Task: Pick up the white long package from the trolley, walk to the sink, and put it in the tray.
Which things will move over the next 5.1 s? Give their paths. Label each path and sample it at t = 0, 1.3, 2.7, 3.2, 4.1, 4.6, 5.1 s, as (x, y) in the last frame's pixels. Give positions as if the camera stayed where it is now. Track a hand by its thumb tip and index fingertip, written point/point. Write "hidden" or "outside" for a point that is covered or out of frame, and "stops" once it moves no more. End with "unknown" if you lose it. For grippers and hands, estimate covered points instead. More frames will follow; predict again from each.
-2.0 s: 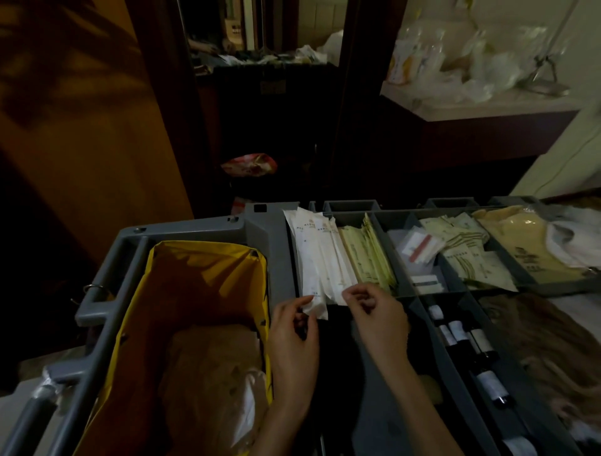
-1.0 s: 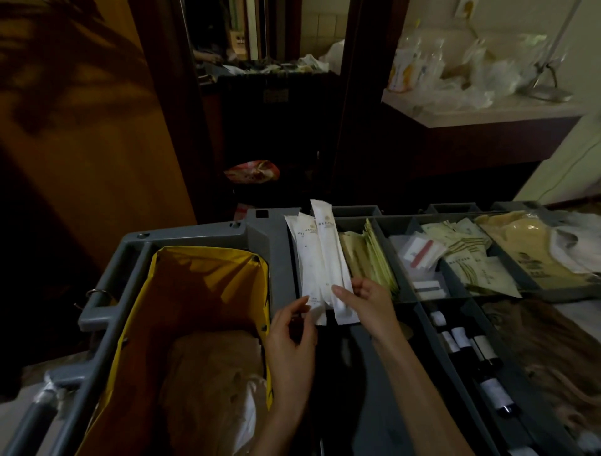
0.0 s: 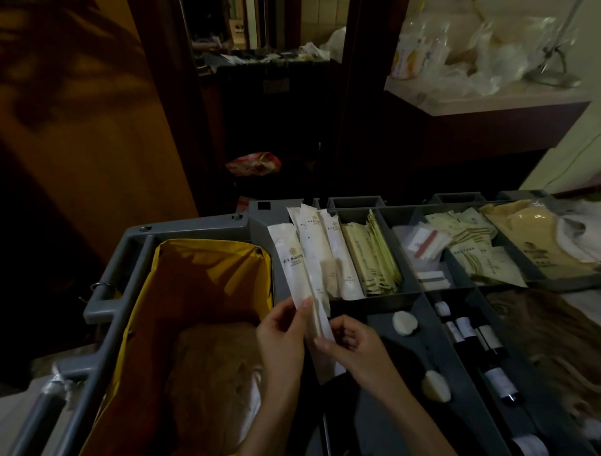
long white package: (306, 301) (300, 305) (313, 296) (315, 296) (353, 314) (506, 417) outside
long white package: (342, 257) (334, 255) (345, 292) (345, 300) (379, 323) outside outside
left hand: (308, 300)/(313, 301) (292, 298)/(295, 290) (315, 306)/(315, 289) (339, 323)/(338, 299) (367, 340)/(365, 325) (499, 451)/(506, 437) outside
right hand: (314, 342)/(317, 336) (341, 263)/(351, 261) (341, 321)/(345, 310) (360, 316)/(359, 323) (360, 354)/(369, 340) outside/(501, 449) outside

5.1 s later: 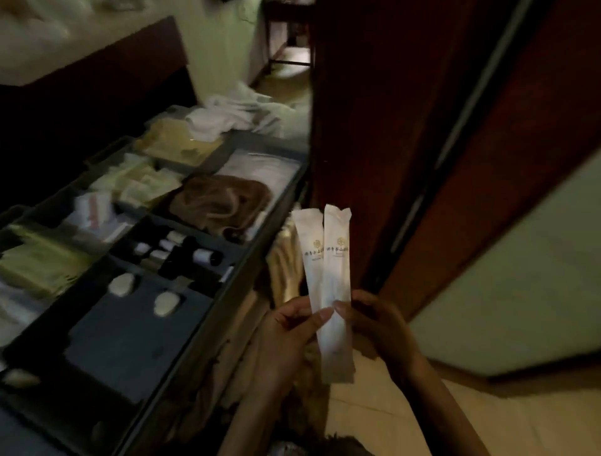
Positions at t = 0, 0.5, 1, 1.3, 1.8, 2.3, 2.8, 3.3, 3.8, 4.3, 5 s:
long white package: (316, 287) outside outside outside outside outside outside outside outside outside outside
long white package: (337, 293) outside outside outside outside outside outside outside outside outside outside
left hand: (333, 315)/(329, 306) outside outside outside outside outside outside outside outside outside outside
right hand: (335, 304)/(332, 304) outside outside outside outside outside outside outside outside outside outside

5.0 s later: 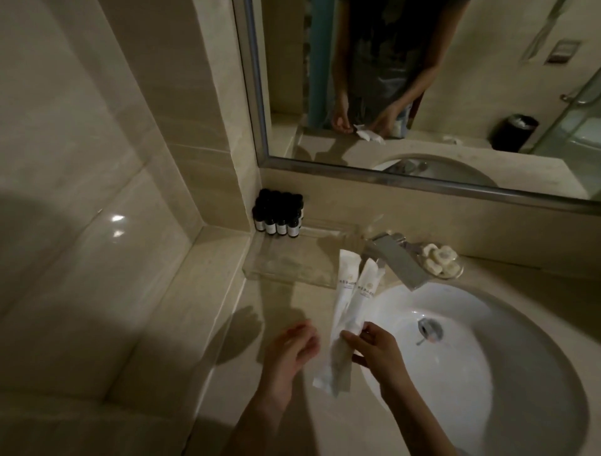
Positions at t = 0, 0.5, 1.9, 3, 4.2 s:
long white package: (340, 315) (340, 307) (342, 309) (341, 309) (351, 311)
long white package: (352, 324) (352, 316) (355, 317) (353, 317) (363, 318)
left hand: (312, 331)/(312, 325) (306, 280)/(308, 281) (298, 272)/(307, 276) (273, 264)/(294, 263) (299, 264)/(321, 269)
right hand: (343, 335)/(344, 331) (344, 324)/(344, 321) (348, 327)/(347, 325) (346, 325)/(345, 324) (357, 326)/(355, 326)

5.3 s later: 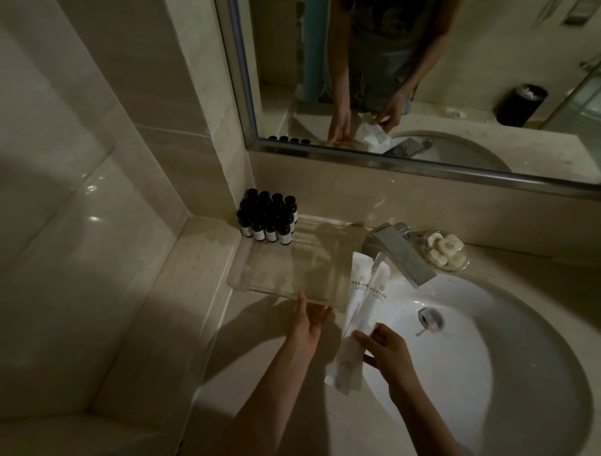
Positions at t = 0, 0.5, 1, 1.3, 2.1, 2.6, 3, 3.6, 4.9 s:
long white package: (350, 313) (347, 316) (343, 314) (343, 315) (293, 292) (302, 291) (294, 300) (274, 337) (263, 325)
long white package: (363, 324) (360, 325) (356, 323) (356, 324) (310, 297) (315, 291) (307, 301) (279, 330) (271, 321)
clear plastic tray: (291, 272) (290, 271) (289, 273) (290, 274) (289, 286) (276, 327) (278, 345) (278, 359) (274, 359)
left hand: (305, 291)/(311, 296) (293, 284)/(300, 285) (293, 276)/(300, 285) (293, 284)/(293, 290) (287, 309)/(293, 310) (274, 356)/(285, 356) (268, 380)/(280, 383) (266, 395)/(274, 402) (272, 328)/(271, 320)
right hand: (356, 333)/(355, 333) (354, 335)/(353, 335) (350, 332)/(350, 335) (350, 333)/(352, 336) (308, 304)/(309, 299) (311, 299)/(313, 295) (306, 309)/(308, 303) (298, 329)/(292, 314) (298, 336)/(283, 319)

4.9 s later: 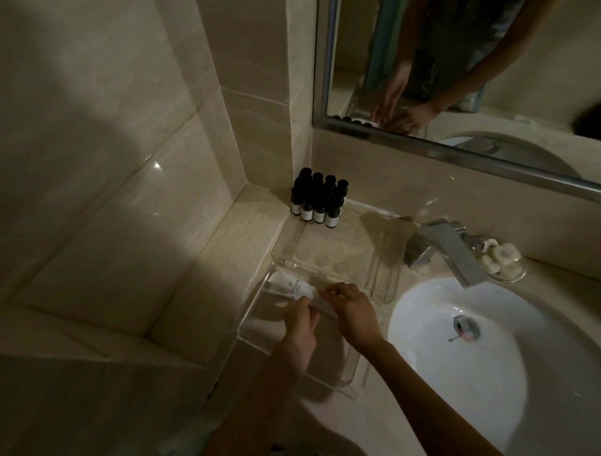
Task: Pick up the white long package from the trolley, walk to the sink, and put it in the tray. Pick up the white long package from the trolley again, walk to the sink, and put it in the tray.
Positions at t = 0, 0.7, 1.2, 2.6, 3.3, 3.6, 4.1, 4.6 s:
long white package: (302, 296) (311, 293) (320, 301) hidden hidden hidden hidden hidden
long white package: (310, 294) (316, 292) (324, 297) hidden hidden hidden hidden hidden
left hand: (310, 301)/(309, 294) (310, 304)/(307, 300) (307, 330)/(296, 316) unknown
right hand: (334, 314)/(322, 295) (343, 314)/(341, 298) (350, 345)/(344, 334) unknown

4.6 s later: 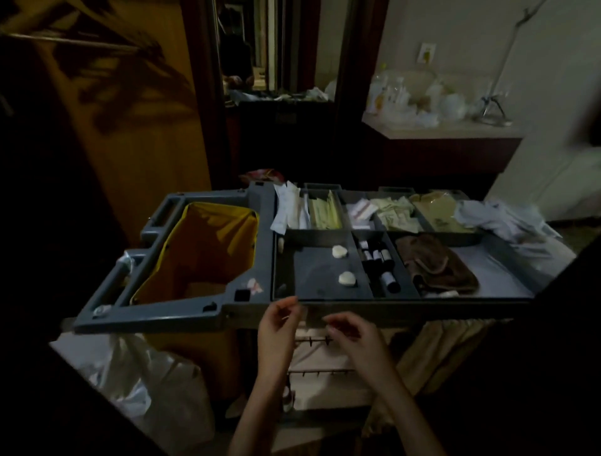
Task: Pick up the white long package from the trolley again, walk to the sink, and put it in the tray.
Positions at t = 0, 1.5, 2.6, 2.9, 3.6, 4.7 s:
long white package: hidden (298, 201) (307, 214) (320, 212) (334, 212) (330, 213)
long white package: hidden (291, 197) (291, 197) (291, 197) (289, 201) (298, 209)
left hand: (299, 306)/(300, 298) (289, 217)/(278, 216) (309, 235)/(309, 235) (319, 233)/(320, 230) (315, 215)/(304, 205) (299, 222)/(292, 212)
right hand: (327, 328)/(322, 320) (312, 225)/(310, 220) (315, 213)/(310, 210) (319, 212)/(315, 210) (332, 211)/(330, 209) (328, 213)/(326, 211)

